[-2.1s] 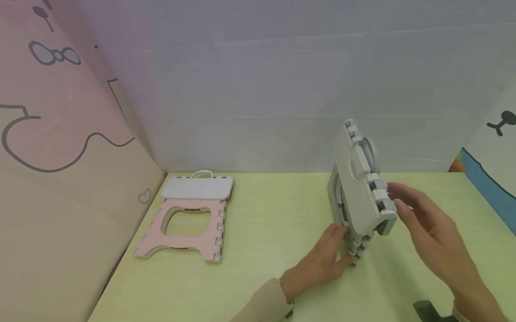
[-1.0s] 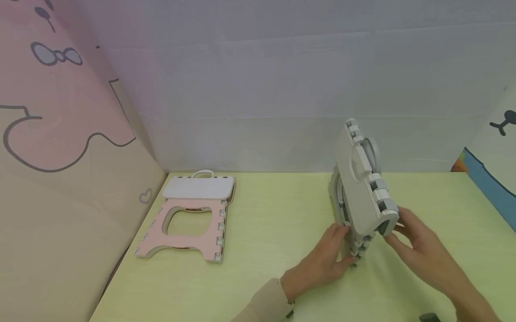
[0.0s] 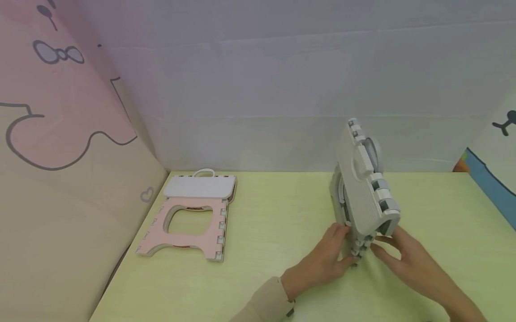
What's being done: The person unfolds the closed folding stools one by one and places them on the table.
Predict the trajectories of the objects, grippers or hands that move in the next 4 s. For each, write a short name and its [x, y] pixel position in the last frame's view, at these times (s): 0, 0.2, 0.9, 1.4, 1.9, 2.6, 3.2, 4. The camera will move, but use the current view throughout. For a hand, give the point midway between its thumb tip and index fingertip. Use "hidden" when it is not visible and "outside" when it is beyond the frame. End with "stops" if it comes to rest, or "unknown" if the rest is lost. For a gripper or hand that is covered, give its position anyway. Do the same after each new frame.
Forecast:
left hand: [354, 243] [354, 243] [353, 244] [351, 243] [349, 243] [346, 243] [343, 243] [337, 242]
right hand: [369, 229] [367, 231] [361, 236] [357, 236] [359, 237] [364, 237] [366, 239] [368, 237]

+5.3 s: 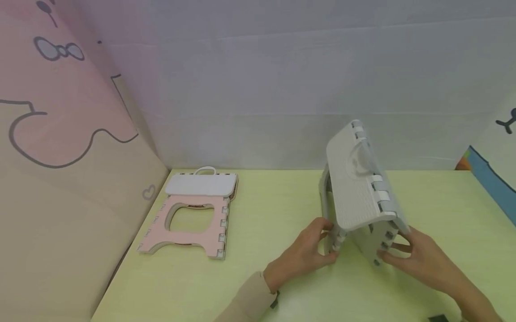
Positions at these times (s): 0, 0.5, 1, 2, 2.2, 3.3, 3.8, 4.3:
right hand: [378, 236] [381, 234] [384, 235] [387, 236] stops

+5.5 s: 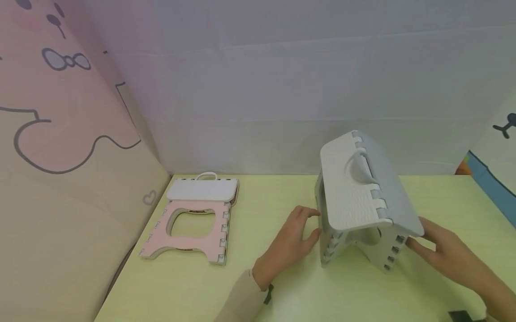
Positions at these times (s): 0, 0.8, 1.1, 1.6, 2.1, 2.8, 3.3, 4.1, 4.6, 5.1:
left hand: [319, 222] [311, 205] [312, 199] [319, 196] [334, 202] [352, 215] stops
right hand: [400, 230] [409, 210] [416, 201] [417, 196] [409, 199] [396, 206] [397, 212] stops

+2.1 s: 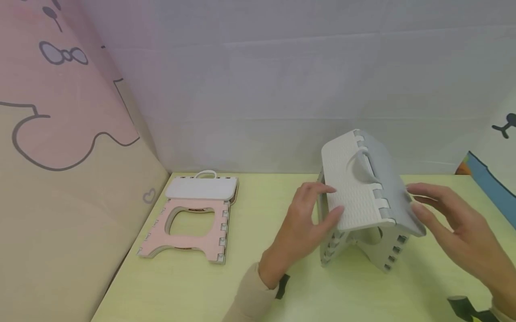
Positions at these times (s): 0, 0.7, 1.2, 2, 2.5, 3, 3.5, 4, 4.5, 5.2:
left hand: [336, 201] [354, 214] stops
right hand: [411, 198] [398, 205] [399, 212] [398, 213] [397, 213] [397, 214] [396, 213] [398, 214] [397, 214] [394, 216]

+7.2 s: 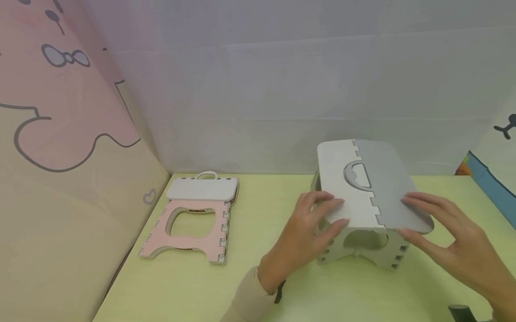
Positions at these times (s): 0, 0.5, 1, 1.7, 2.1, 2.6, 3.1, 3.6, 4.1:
left hand: [343, 215] [328, 209] [321, 209] [313, 214] [315, 221] [316, 225] [318, 229] [322, 232] [326, 235]
right hand: [403, 219] [408, 218] [409, 218] [404, 225] [403, 229] [400, 231] [399, 231] [397, 235] [397, 238]

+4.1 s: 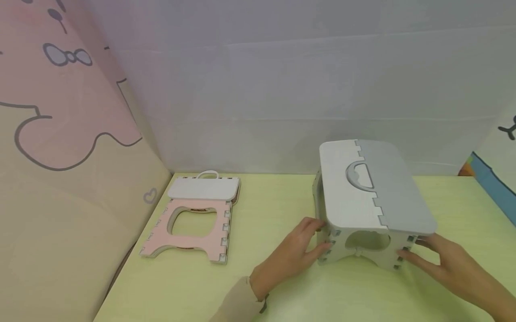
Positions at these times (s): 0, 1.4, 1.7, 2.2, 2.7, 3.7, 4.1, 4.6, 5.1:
grey and white folding stool: [369, 199] [371, 199] [373, 199] [375, 199] [379, 199] [389, 199] [394, 198] [400, 198] [405, 198]
left hand: [327, 235] [333, 235] [334, 235] [336, 234] [340, 234] [349, 233] [353, 233] [359, 232] [364, 232]
right hand: [400, 239] [402, 240] [403, 240] [406, 240] [410, 239] [419, 237] [422, 235] [429, 234] [434, 234]

